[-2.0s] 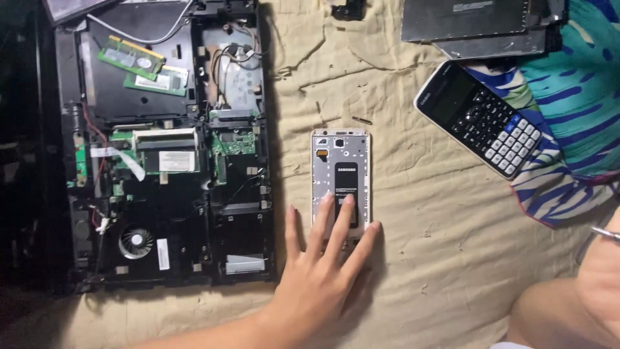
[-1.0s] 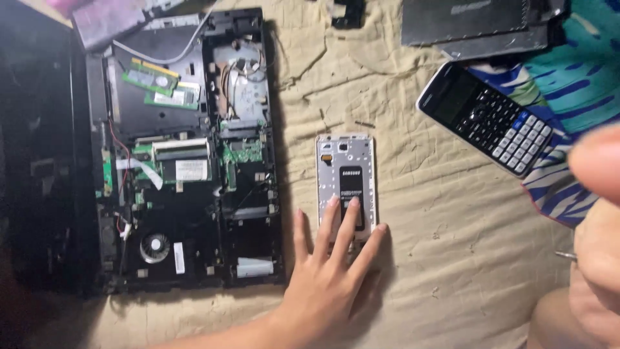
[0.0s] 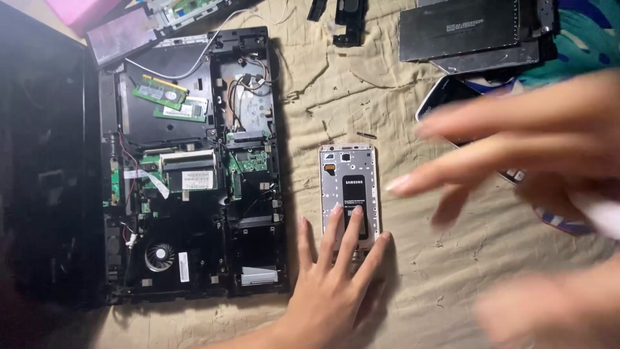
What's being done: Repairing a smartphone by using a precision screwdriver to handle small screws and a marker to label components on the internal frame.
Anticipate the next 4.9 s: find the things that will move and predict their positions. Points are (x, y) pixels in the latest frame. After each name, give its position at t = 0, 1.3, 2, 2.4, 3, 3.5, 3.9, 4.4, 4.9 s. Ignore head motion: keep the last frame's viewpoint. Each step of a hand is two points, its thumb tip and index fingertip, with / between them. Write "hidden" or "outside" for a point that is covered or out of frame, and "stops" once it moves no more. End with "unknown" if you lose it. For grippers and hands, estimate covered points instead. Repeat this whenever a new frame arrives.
white precision screwdriver: (599, 213) (385, 63) (382, 67) (381, 77) (350, 172) stops
tiny screw: hidden hidden hidden (328, 103) (313, 187) stops
left hand: (383, 288)/(386, 235) (375, 286)/(377, 233) (373, 280)/(377, 229) (373, 276)/(376, 227) (371, 272)/(372, 226) stops
right hand: (492, 188)/(400, 136) (358, 56)/(369, 68) (357, 58)/(367, 67) (359, 70)/(372, 80) (334, 176)/(338, 174) stops

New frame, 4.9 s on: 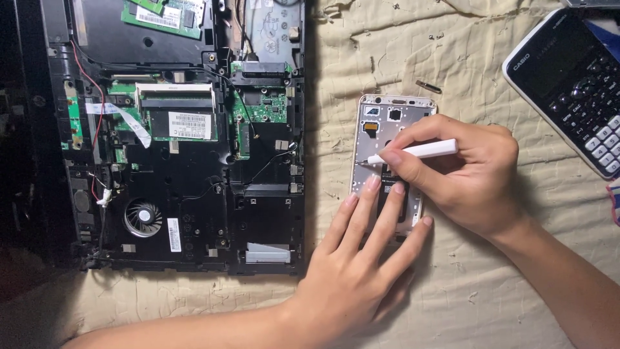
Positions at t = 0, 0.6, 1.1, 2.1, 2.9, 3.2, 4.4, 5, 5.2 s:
white precision screwdriver: (412, 152) (413, 154) (412, 154) (410, 158) (407, 162) (403, 169) hidden hidden hidden
left hand: (415, 272)/(427, 221) (416, 272)/(427, 220) (417, 270)/(427, 220) (418, 270)/(429, 219) (417, 273)/(427, 222) (416, 274)/(426, 223) (409, 280)/(422, 233) stops
right hand: (387, 153)/(394, 148) (387, 154)/(395, 149) (386, 155)/(395, 151) (383, 159)/(392, 154) (374, 163)/(386, 158) (370, 169)/(387, 163) (351, 171)/(346, 133) (373, 180)/(367, 168) (346, 174)/(376, 162)

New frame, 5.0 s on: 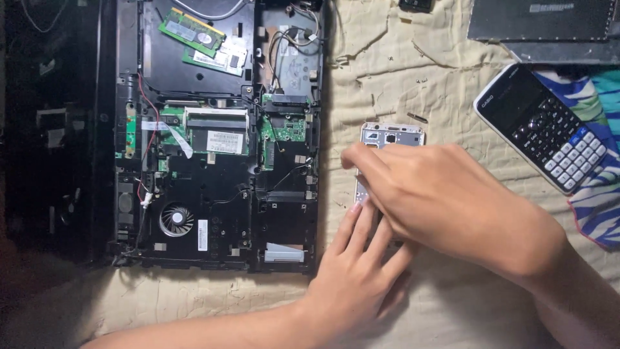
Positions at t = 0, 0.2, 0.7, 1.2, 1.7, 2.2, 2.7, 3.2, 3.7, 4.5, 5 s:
white precision screwdriver: hidden hidden hidden hidden hidden hidden (361, 175) hidden hidden (432, 87) (426, 51)
left hand: (404, 281)/(414, 236) (404, 280)/(416, 235) (407, 280)/(418, 234) (405, 279)/(417, 234) (406, 277)/(410, 240) (404, 275)/(412, 236) (403, 278)/(412, 233) (401, 278)/(403, 245) (401, 280)/(403, 248) (411, 274)/(419, 227) (409, 276)/(418, 224)
right hand: (372, 187)/(367, 177) (350, 181)/(374, 172) (356, 180)/(365, 164) (354, 176)/(374, 171) (362, 171)/(381, 169) (367, 174)/(375, 171) (379, 189)/(363, 170) (360, 165)/(371, 166) (376, 189)/(359, 177) (418, 79)/(413, 100) (407, 41)/(410, 50)

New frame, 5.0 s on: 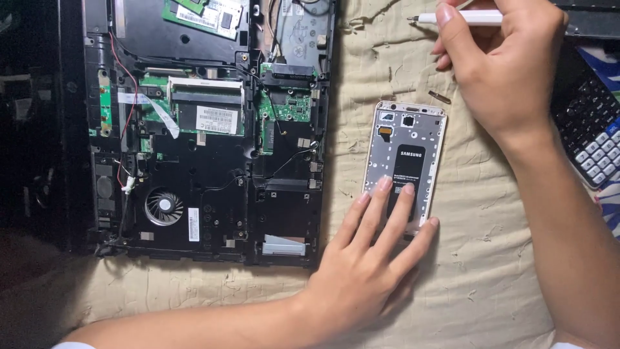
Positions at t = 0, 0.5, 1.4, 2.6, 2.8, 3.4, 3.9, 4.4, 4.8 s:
white precision screwdriver: (461, 18) (463, 21) (459, 23) (478, 16) (493, 19) (551, 32) (508, 236) (481, 251) (491, 257)
tiny screw: hidden hidden (411, 24) (427, 25) (434, 30) (458, 50) (440, 161) (423, 263) (424, 252)
left hand: (419, 275)/(434, 222) (421, 274)/(435, 222) (421, 273)/(435, 224) (422, 275)/(437, 226) (423, 276)/(437, 226) (413, 263)/(433, 229) (428, 278)/(426, 262) (436, 268)/(431, 260) (428, 253)/(431, 245)
right hand: (440, 4)/(442, 16) (441, 5)/(445, 20) (441, 6)/(443, 16) (479, 0)/(476, 33) outside/(512, 14) (533, 21)/(516, 40) (488, 230)/(496, 236) (459, 253)/(468, 253) (461, 254)/(474, 247)

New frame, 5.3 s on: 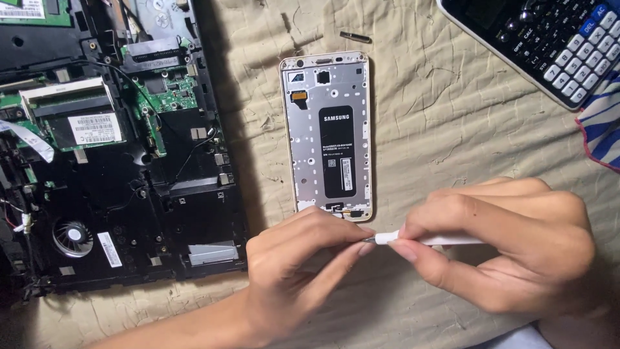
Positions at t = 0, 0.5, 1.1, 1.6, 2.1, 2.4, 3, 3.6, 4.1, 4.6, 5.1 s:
white precision screwdriver: (431, 238) (436, 246) (448, 267) (407, 168) hidden hidden hidden hidden hidden hidden hidden
tiny screw: (365, 239) (369, 243) (371, 258) hidden hidden hidden hidden hidden hidden hidden hidden
left hand: (370, 245)/(367, 237) (373, 250)/(365, 242) (383, 281)/(363, 219) (401, 319)/(398, 276) (374, 245)/(374, 214) (373, 245)/(373, 210) (374, 247)/(373, 221) (369, 246)/(370, 220) (359, 243)/(365, 211) (376, 250)/(371, 215) (375, 253)/(371, 222)
right hand: (393, 237)/(414, 236) (391, 244)/(415, 243) (413, 266)/(425, 255) (344, 182)/(381, 192) (289, 160)/(325, 162) (293, 164)/(325, 163) (289, 170)/(299, 163) (277, 170)/(308, 169) (266, 183)/(299, 166) (289, 192)/(274, 158) (303, 181)/(295, 175)

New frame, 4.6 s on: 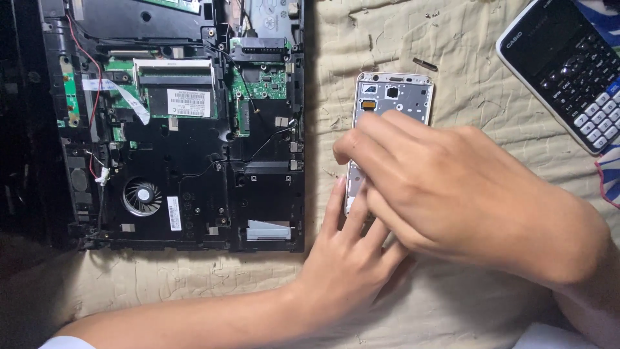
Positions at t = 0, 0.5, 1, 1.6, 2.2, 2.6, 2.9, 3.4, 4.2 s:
white precision screwdriver: hidden hidden hidden hidden hidden hidden (396, 147) (496, 40) (532, 84)
left hand: (415, 252)/(414, 220) (413, 255)/(412, 226) (413, 254)/(407, 235) (415, 260)/(409, 227) (410, 263)/(415, 227) (396, 250)/(410, 221) (421, 263)/(419, 220) (428, 247)/(429, 204) (426, 244)/(431, 204)
right hand: (360, 185)/(350, 155) (370, 179)/(366, 172) (367, 178)/(347, 160) (373, 165)/(352, 164) (362, 179)/(359, 169) (382, 183)/(366, 178) (381, 146)/(371, 127) (488, 38)/(458, 15) (508, 68)/(475, 77)

